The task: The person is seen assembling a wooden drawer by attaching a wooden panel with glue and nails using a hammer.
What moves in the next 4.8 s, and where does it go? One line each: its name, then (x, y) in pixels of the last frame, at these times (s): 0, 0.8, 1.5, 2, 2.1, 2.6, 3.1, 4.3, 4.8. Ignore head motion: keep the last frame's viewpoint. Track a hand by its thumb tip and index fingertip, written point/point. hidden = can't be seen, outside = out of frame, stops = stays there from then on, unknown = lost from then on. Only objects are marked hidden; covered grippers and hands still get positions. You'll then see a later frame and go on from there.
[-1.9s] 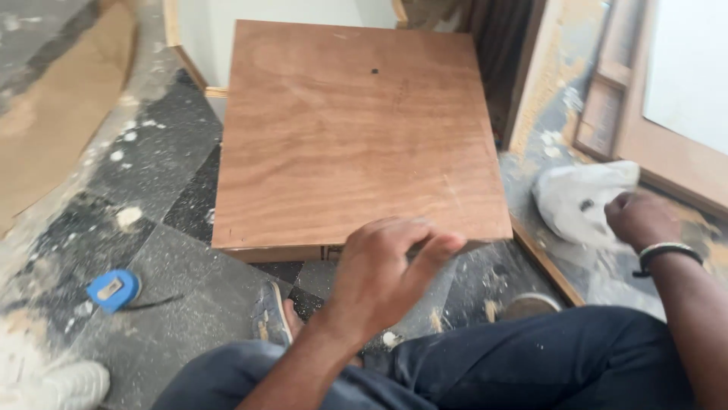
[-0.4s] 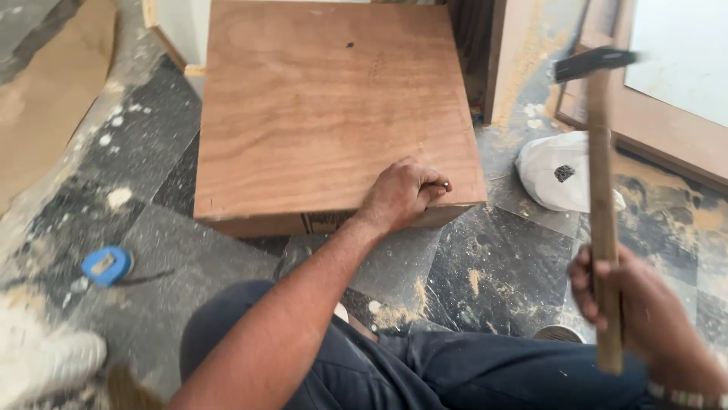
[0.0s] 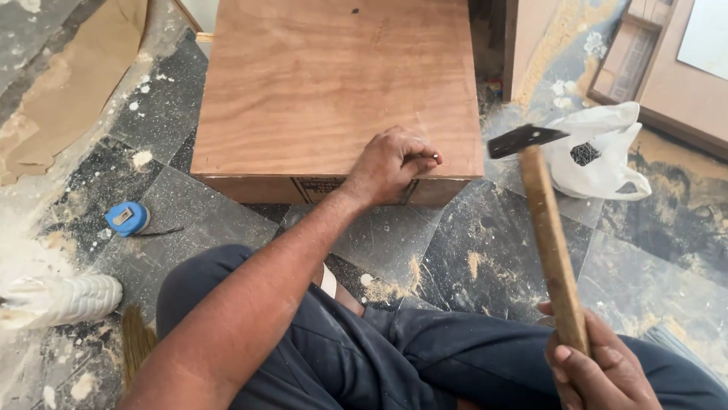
wooden-handled hammer: (556, 268) (519, 259) (555, 243) (541, 247) (517, 241) (691, 263) (702, 272) (505, 270) (502, 271)
left hand: (437, 164)/(436, 161) (444, 164)/(440, 162) (441, 167)/(440, 156) (426, 181)/(411, 106) (426, 180)/(411, 106) (424, 176)/(410, 104) (425, 178)/(411, 106) stops
right hand: (562, 349)/(555, 311) (545, 327)/(545, 296) (570, 330)/(566, 289) (552, 320)/(548, 294) (526, 304)/(528, 284) (586, 283)/(588, 247) (630, 280)/(647, 237) (509, 303)/(518, 311) (562, 279)/(555, 280)

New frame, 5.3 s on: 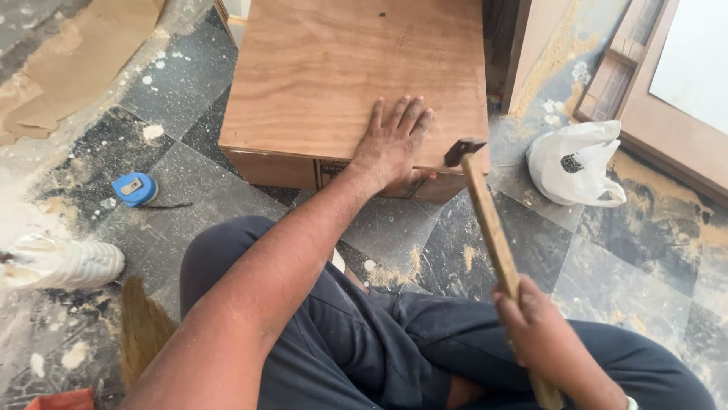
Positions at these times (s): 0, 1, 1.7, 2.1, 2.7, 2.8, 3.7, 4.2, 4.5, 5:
wooden-handled hammer: (504, 268) (516, 261) (646, 211) (547, 255) (565, 257) (524, 257) stops
left hand: (438, 179)/(427, 110) (439, 177)/(429, 108) (440, 174)/(431, 106) (437, 177)/(431, 110) (417, 169)/(426, 106) (421, 149)/(415, 100) (408, 74)/(401, 102) (386, 80)/(393, 78) (383, 75)/(390, 98) (404, 95)/(400, 97)
right hand: (509, 299)/(508, 297) (539, 301)/(542, 295) (601, 275)/(592, 266) (538, 290)/(539, 292) (573, 277)/(576, 251) (537, 250)/(540, 219) (510, 111)/(449, 134) (571, 166)/(566, 168) (559, 186)/(564, 188) (555, 187)/(558, 196)

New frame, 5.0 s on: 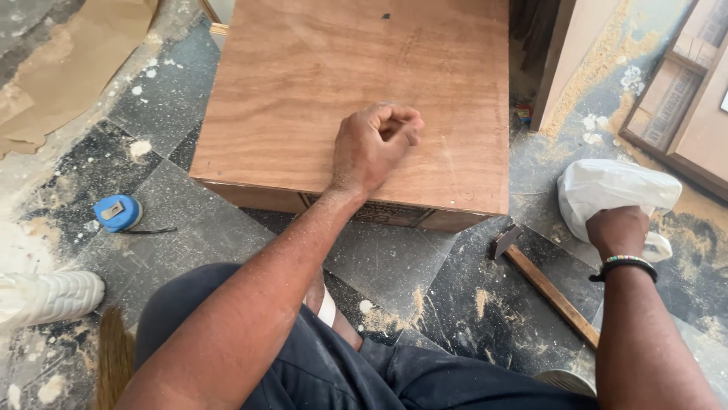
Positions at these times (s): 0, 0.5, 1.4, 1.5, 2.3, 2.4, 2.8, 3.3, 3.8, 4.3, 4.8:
wooden-handled hammer: (557, 300) (557, 300) (557, 300) (557, 300) (620, 235) (632, 224) (473, 270) (459, 278) (459, 268) (458, 263) (461, 258)
small metal nail: hidden hidden (396, 203) (373, 161) (359, 170) (359, 175) (360, 176) (358, 182) (361, 183) (364, 184) (360, 179)
left hand: (419, 120)/(415, 120) (386, 229)/(415, 141) (394, 218)/(398, 219) (364, 175)/(371, 172) (357, 187)/(358, 180) (359, 189)/(359, 182) (359, 191)/(358, 185) stops
right hand: (605, 213)/(609, 223) (700, 203)/(689, 214) (440, 254)/(462, 264) (523, 281)/(549, 286) unknown

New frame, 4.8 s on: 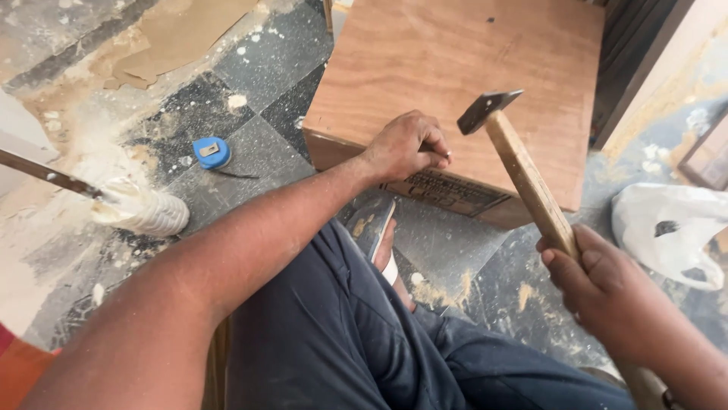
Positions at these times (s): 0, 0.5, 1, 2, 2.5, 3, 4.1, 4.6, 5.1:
wooden-handled hammer: (557, 233) (543, 253) (552, 239) (701, 177) (681, 243) (694, 267) (536, 265) (542, 254) (573, 231)
left hand: (447, 166)/(445, 161) (438, 177)/(433, 99) stops
right hand: (546, 258)/(555, 263) (531, 278)/(529, 264) (552, 268)/(545, 236) (621, 237)/(612, 228) (600, 249)/(598, 260) (553, 260)/(558, 261) (567, 249)/(563, 240) (557, 256)/(558, 247) (526, 268)/(533, 278)

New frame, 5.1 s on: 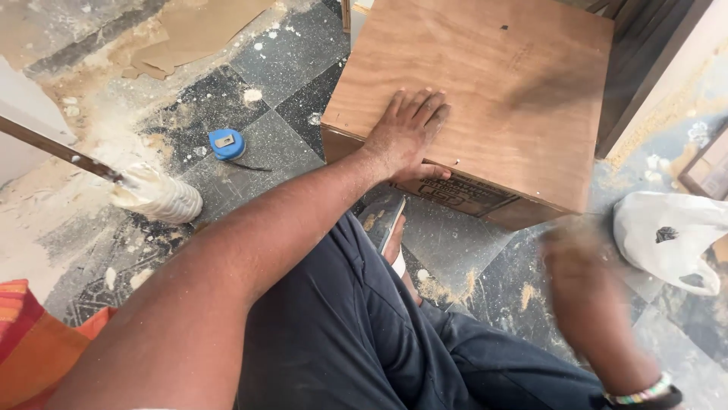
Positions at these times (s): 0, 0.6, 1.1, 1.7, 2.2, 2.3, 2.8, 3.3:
wooden-handled hammer: (574, 233) (542, 253) (569, 247) (625, 217) (597, 267) (614, 288) (622, 309) (599, 321)
left hand: (451, 179)/(445, 106) (452, 181)/(449, 107) (450, 183)/(445, 110) (451, 183)/(448, 110) (451, 186)/(452, 114) (450, 186)/(454, 114) (423, 181)/(451, 119) (418, 181)/(445, 128)
right hand: (526, 270)/(532, 281) (538, 270)/(551, 265) (567, 256)/(564, 267) (622, 249)/(611, 254) (579, 290)/(593, 298) (618, 317)/(628, 308) (643, 337)/(640, 312) (611, 333)/(610, 319)

